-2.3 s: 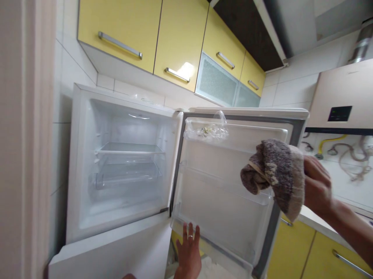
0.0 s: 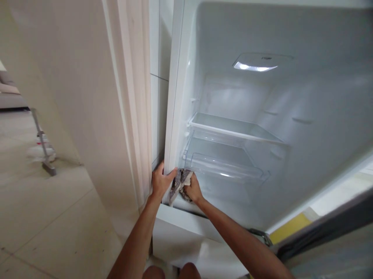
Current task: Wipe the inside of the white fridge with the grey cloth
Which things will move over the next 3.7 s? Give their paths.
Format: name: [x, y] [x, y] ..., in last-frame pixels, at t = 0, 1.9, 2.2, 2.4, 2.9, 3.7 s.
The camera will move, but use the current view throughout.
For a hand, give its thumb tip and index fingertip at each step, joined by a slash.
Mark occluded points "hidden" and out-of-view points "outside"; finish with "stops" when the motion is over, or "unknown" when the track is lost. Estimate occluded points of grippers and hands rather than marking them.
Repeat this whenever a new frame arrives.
left hand: [175, 168]/[170, 167] [173, 168]/[163, 171] [175, 167]/[166, 169] [175, 167]/[167, 168] [177, 168]/[169, 164] [177, 167]/[167, 163]

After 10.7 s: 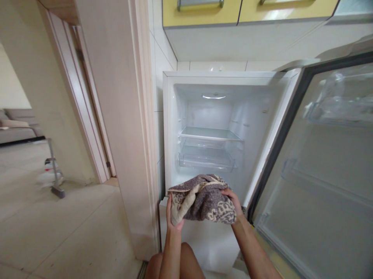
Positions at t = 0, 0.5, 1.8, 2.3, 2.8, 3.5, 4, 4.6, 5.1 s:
grey patterned cloth: [202, 200] [206, 203] [216, 230] [209, 202] [213, 197] [191, 194] [202, 187] [199, 166] [187, 162]
left hand: [172, 193]/[178, 190] [196, 192]/[192, 187] [190, 208]/[186, 193] [217, 222]/[205, 198] [226, 235]/[202, 199] [186, 190]/[179, 182] [201, 187]/[196, 181] [207, 171]/[188, 162] [192, 160]/[182, 157]
right hand: [219, 194]/[217, 192] [202, 196]/[199, 185] [224, 217]/[217, 206] [209, 201]/[204, 187] [211, 201]/[204, 188] [217, 198]/[216, 184] [204, 182]/[207, 178] [196, 172]/[201, 163] [206, 174]/[206, 163]

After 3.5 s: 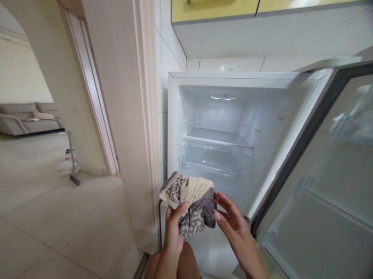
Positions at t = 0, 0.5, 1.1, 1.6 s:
grey patterned cloth: [190, 203] [202, 196] [202, 172] [189, 167]
left hand: [185, 199]/[179, 188] [200, 196]/[196, 188] [208, 179]/[190, 167] [195, 165]/[185, 161]
right hand: [216, 212]/[217, 195] [205, 192]/[209, 185] [198, 178]/[204, 168] [207, 182]/[208, 169]

